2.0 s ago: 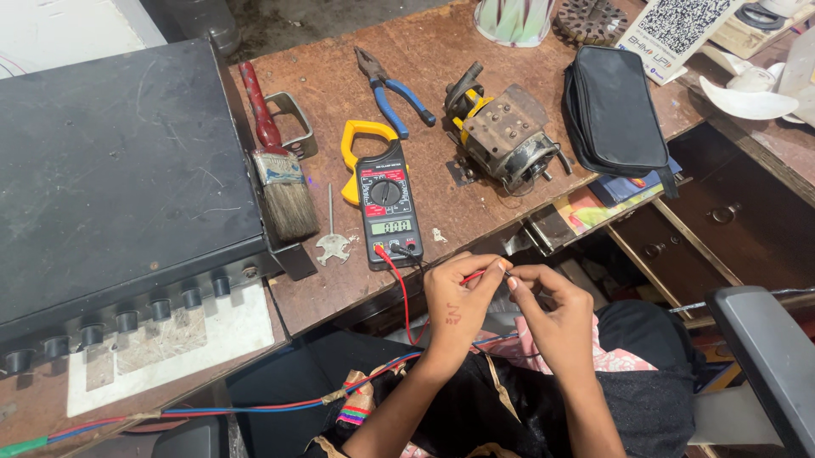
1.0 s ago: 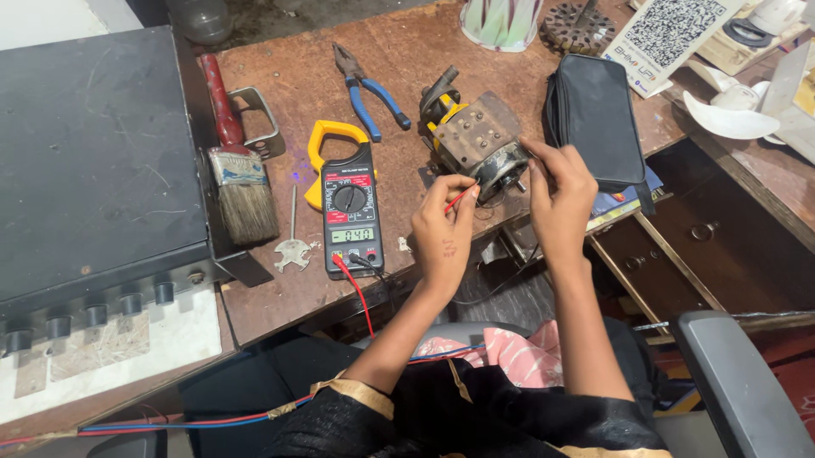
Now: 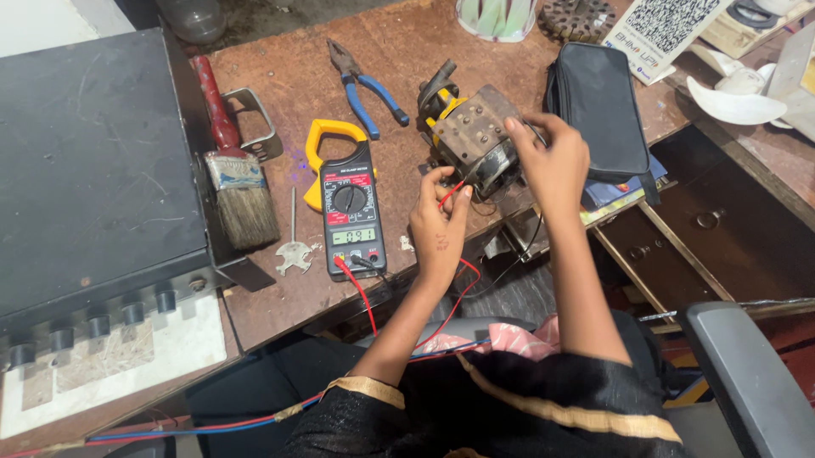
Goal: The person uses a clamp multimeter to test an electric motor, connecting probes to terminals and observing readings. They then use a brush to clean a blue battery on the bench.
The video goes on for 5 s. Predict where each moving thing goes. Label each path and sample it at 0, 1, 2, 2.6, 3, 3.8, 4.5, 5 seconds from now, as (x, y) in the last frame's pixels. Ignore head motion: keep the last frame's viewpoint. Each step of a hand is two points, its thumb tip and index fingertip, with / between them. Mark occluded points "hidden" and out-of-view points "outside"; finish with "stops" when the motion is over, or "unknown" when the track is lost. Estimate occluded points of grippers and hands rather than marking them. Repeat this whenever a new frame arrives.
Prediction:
yellow and black electric motor: (474, 135) (492, 125) (497, 132) (485, 140) (476, 162) (469, 164) stops
red multimeter probe: (451, 192) (437, 185) (431, 167) hidden hidden (430, 195) (469, 206) (455, 209)
left hand: (467, 191)/(450, 170) (449, 184)/(429, 167) (451, 160)/(432, 141) (462, 160)/(447, 159) (452, 186)/(441, 166) (428, 204)/(429, 183) (468, 211)/(464, 192) (469, 206)/(462, 192)
right hand: (510, 129)/(530, 125) (499, 151)/(518, 138) (498, 161)/(514, 150) (479, 193)/(482, 179) (473, 227)/(471, 216) (487, 227)/(483, 214) (520, 252)/(518, 230) (521, 229)/(526, 219)

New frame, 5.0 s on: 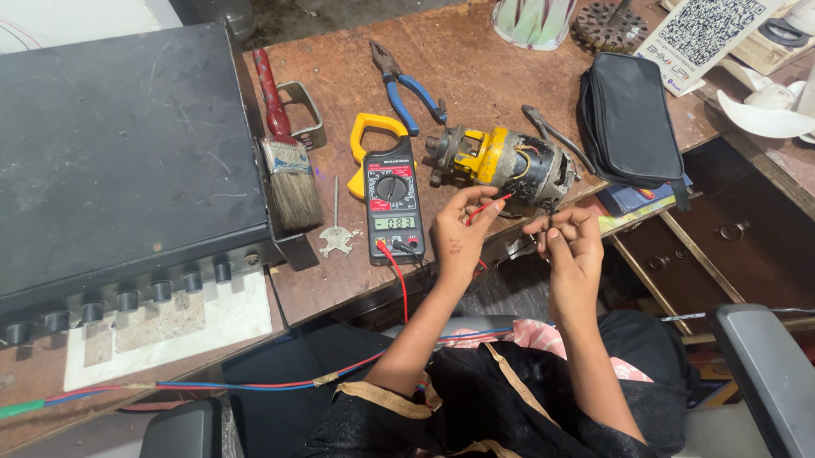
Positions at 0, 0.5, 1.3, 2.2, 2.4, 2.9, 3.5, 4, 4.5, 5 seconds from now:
red multimeter probe: (485, 207) (481, 210) (475, 198) (489, 188) stops
black multimeter probe: (548, 228) (541, 219) (549, 201) (550, 200) (548, 199) (553, 197) (550, 209) (557, 186) (550, 163) (544, 162)
left hand: (499, 205)/(493, 191) (498, 201)/(495, 202) (495, 188)/(497, 177) (480, 185)/(484, 172) (486, 187)/(495, 177) (498, 192)/(501, 173) (507, 190)/(502, 177) (502, 186)/(499, 182) stops
right hand: (551, 228)/(557, 219) (540, 220)/(542, 210) (544, 199)/(542, 188) (549, 203)/(546, 195) (549, 201)/(546, 192) (552, 199)/(550, 191) (549, 211)/(546, 203) (551, 187)/(553, 180) (547, 163)/(549, 155) (539, 163)/(548, 153)

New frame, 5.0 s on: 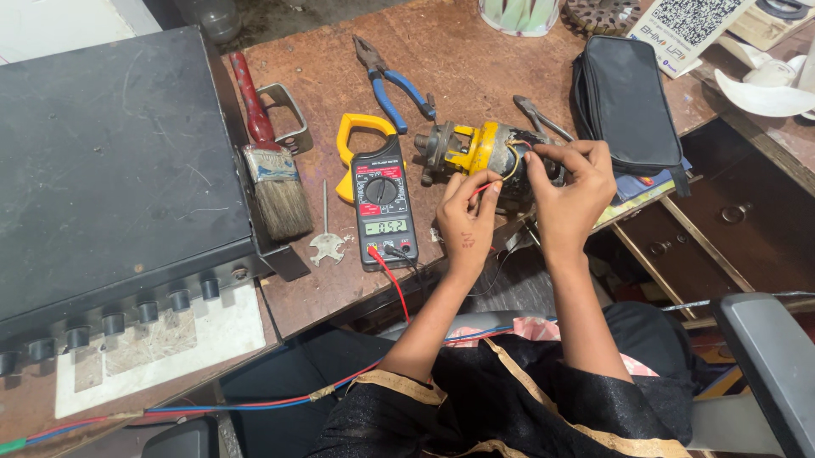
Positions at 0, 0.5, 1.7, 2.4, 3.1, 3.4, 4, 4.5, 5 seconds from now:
right hand: (532, 156)/(541, 145) (537, 154)/(544, 152) (537, 147)/(540, 148) (537, 147)/(540, 147) (535, 152)/(538, 152) (536, 156)/(538, 155) (532, 161)/(534, 159) stops

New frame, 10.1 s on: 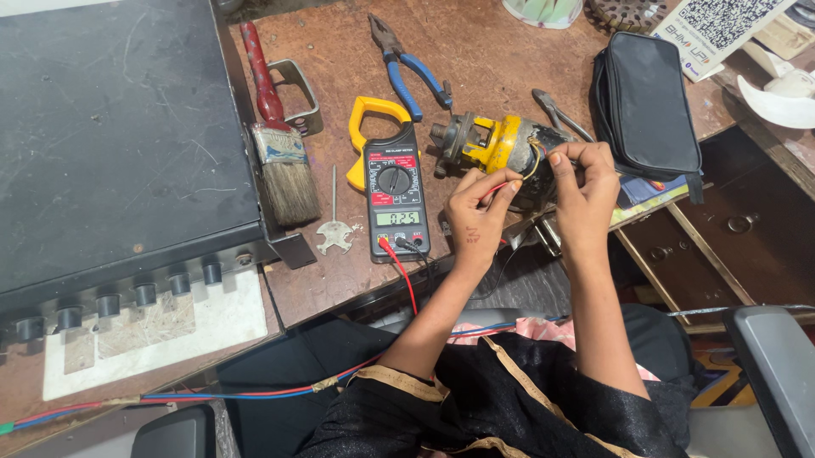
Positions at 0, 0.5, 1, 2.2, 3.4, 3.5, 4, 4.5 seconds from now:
red multimeter probe: (498, 188) (498, 188) (499, 187) (500, 184) (520, 205) (523, 209) hidden hidden
black multimeter probe: (559, 158) (559, 158) (560, 158) (561, 157) (561, 191) (560, 193) (559, 201) (553, 187)
left hand: (517, 186)/(514, 173) (518, 186)/(516, 173) (519, 185)/(517, 173) (521, 183)/(518, 171) (533, 204)/(532, 194) (535, 205)/(534, 196) (537, 208)/(537, 199) (529, 195)/(529, 185)
right hand: (553, 155)/(557, 157) (553, 155)/(556, 157) (555, 155)/(558, 157) (556, 155)/(559, 154) (553, 185)/(562, 189) (552, 188)/(564, 192) (555, 194)/(564, 198) (550, 178)/(561, 184)

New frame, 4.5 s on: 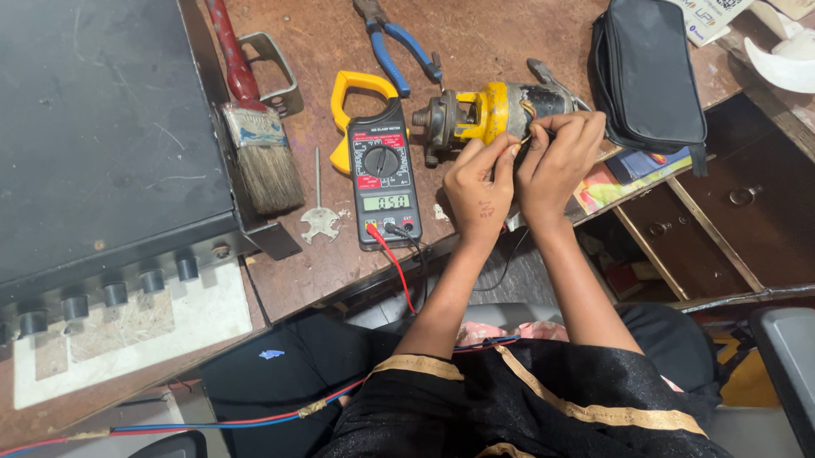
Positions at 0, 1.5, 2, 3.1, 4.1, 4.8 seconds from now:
red multimeter probe: hidden hidden hidden (460, 220) (453, 253) (362, 234)
black multimeter probe: (537, 134) (507, 106) (509, 103) (523, 200) (485, 256) (398, 223)
left hand: (508, 144)/(508, 131) (481, 122)/(480, 112) (484, 120)/(483, 112) (467, 214)/(471, 203) (460, 253)/(468, 251) (386, 210)/(386, 213)
right hand: (534, 122)/(548, 130) (502, 101)/(515, 103) (504, 99)/(517, 100) (511, 204)/(508, 180) (477, 263)/(477, 252) (432, 158)/(432, 148)

